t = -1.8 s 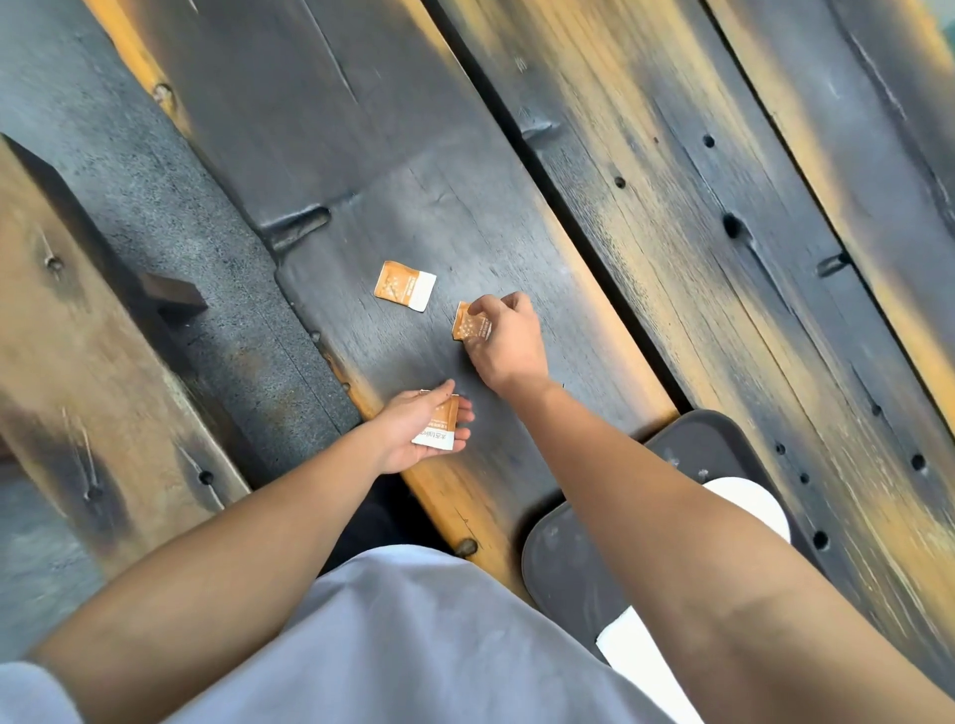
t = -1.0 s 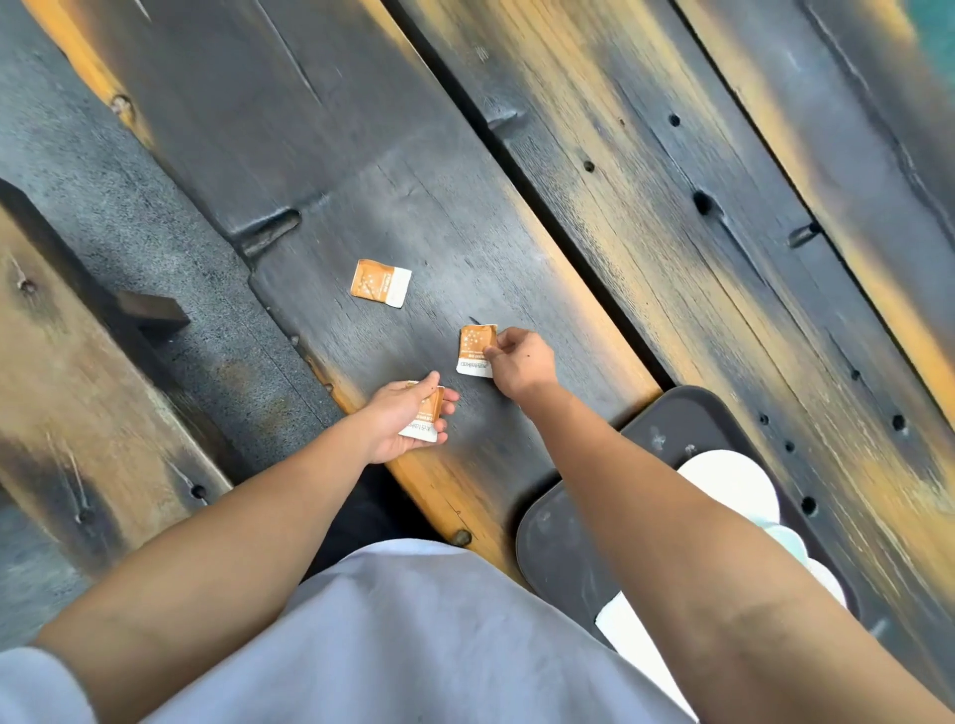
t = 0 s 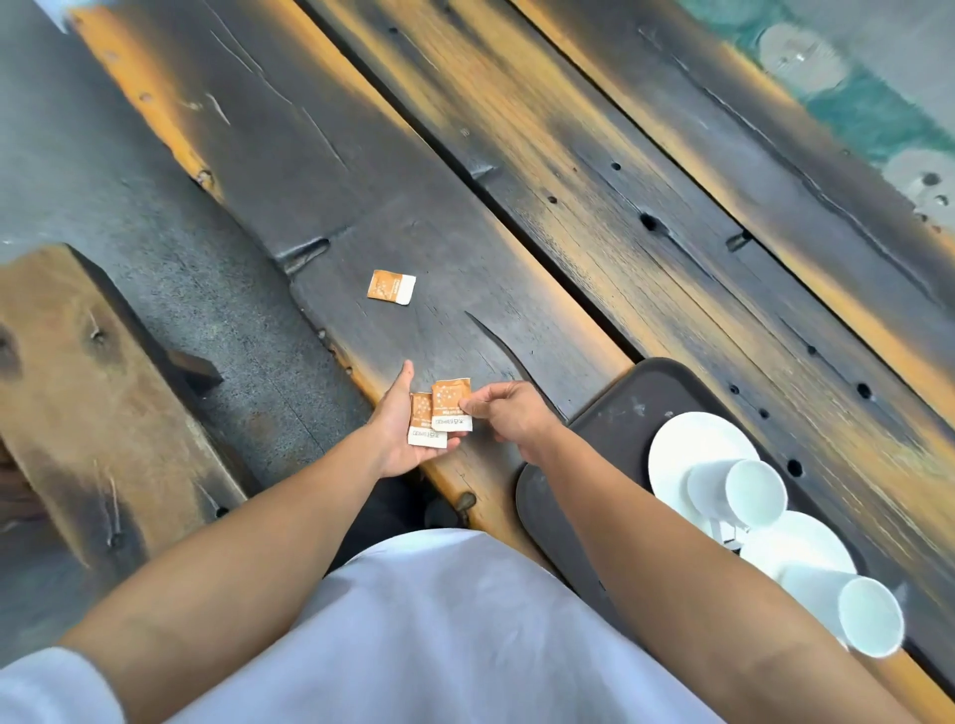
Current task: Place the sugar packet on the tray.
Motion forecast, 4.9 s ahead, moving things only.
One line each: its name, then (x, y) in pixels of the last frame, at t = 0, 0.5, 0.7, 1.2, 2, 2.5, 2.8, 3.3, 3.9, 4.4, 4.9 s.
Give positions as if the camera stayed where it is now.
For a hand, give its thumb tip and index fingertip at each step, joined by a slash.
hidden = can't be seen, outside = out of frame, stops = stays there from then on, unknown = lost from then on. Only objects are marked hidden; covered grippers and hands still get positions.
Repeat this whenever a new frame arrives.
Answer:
orange and white sugar packet: (424, 422) (417, 440) hidden hidden hidden hidden hidden hidden hidden hidden hidden
orange and white sugar packet: (452, 405) (429, 421) (423, 428) (423, 436) (382, 421) (342, 375) (338, 349) (310, 307) (336, 284) (384, 300) (464, 373)
orange and white sugar packet: (391, 287) (391, 287) (391, 287) (391, 287) (391, 287) (391, 287) (391, 287) (383, 287) (408, 311) (448, 311) (501, 378)
left hand: (415, 362)/(463, 405) (411, 365)/(455, 410) (412, 366)/(454, 415) (417, 377)/(445, 423) (370, 363)/(406, 405) (326, 319)/(363, 358) (351, 300)/(363, 331) (336, 281)/(340, 290) (362, 264)/(365, 275) (414, 280)/(413, 292) (493, 326)/(503, 377)
right hand: (460, 406)/(466, 410) (440, 429)/(453, 427) (432, 437)/(456, 426) (434, 442)/(455, 425) (403, 414)/(421, 408) (397, 349)/(402, 340) (397, 312)/(401, 301) (381, 285)/(378, 269) (412, 305)/(412, 307) (445, 309)/(451, 318) (501, 381)/(503, 390)

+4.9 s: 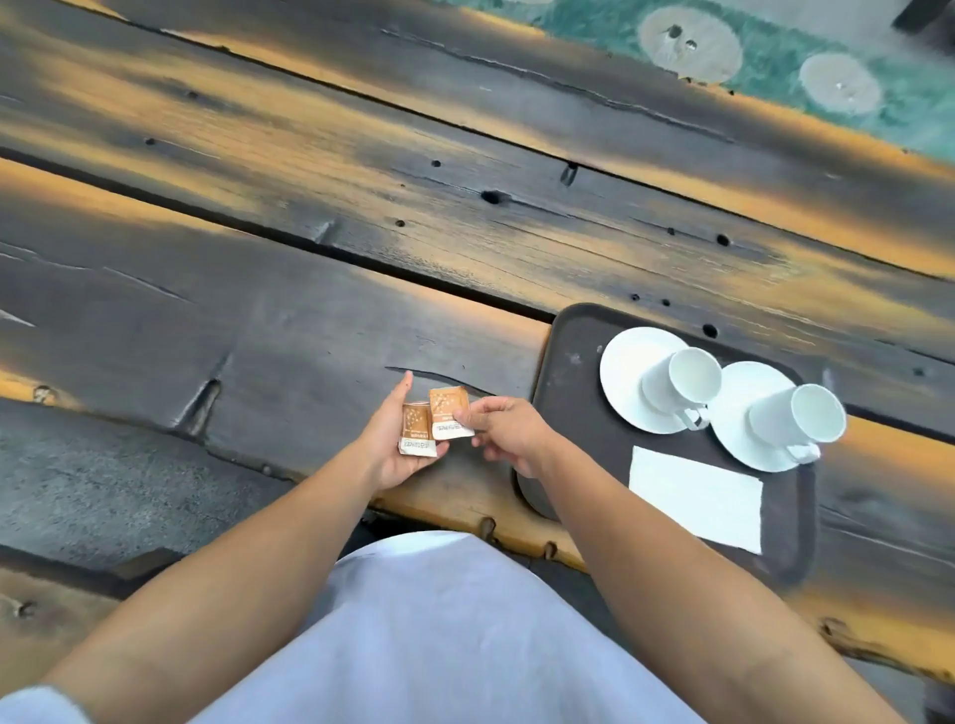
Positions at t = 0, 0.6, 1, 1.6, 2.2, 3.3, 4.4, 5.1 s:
orange and white sugar packet: (418, 428) (510, 463) hidden hidden hidden hidden hidden hidden
orange and white sugar packet: (451, 412) (532, 449) (539, 433) (539, 426) (551, 428) (573, 368) stops
left hand: (417, 374)/(452, 410) (524, 396)/(551, 444) (560, 381)/(566, 421) (579, 393)/(575, 415) (571, 390)/(570, 419) (557, 369)/(559, 358) (558, 367)/(547, 369) (575, 395)/(568, 395)
right hand: (453, 416)/(460, 423) (537, 456)/(555, 468) (547, 440)/(566, 453) (550, 421)/(549, 422) (555, 423)/(555, 436) (591, 366)/(588, 381) (580, 356)/(582, 377) (607, 393)/(610, 412)

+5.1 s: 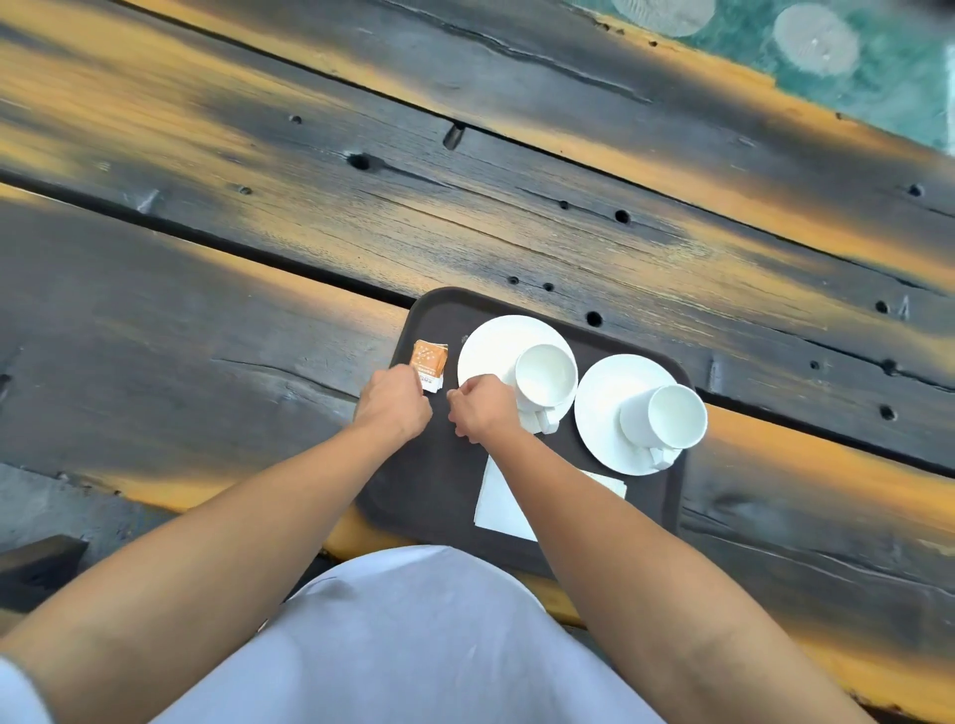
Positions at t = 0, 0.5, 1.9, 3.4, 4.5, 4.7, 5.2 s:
left hand: (419, 396)/(415, 394) (478, 454)/(478, 463) (521, 441)/(517, 445) (525, 450)/(536, 452) (582, 445)/(583, 443) (583, 445)/(584, 443) (590, 448)/(581, 452)
right hand: (453, 394)/(452, 415) (534, 490)/(522, 498) (625, 465)/(616, 465) (653, 479)/(650, 489) (638, 440)/(651, 466) (639, 440)/(651, 464) (639, 459)/(653, 476)

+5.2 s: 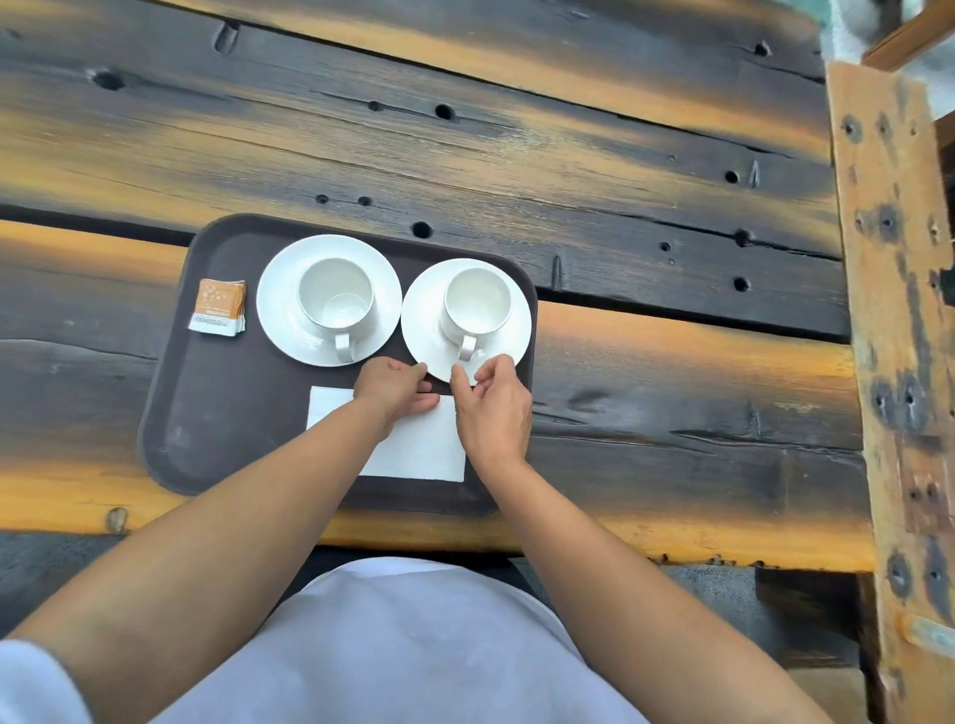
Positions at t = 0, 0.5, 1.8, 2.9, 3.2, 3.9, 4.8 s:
white cup: (336, 297) (336, 297) (321, 274) stops
white paper napkin: (409, 440) (409, 440) (409, 440) (409, 440) (400, 423) (388, 412) (382, 409)
left hand: (424, 368)/(415, 374) (333, 382)/(344, 378) (309, 361)/(318, 360) (307, 377)/(303, 391) (318, 414)/(291, 410) (331, 428)/(332, 421) (308, 416)/(310, 417)
right hand: (458, 367)/(477, 382) (330, 360)/(351, 355) (305, 326)/(312, 351) (405, 395)/(397, 404) (463, 430)/(470, 425) (446, 440)/(474, 426) (442, 416)/(447, 418)

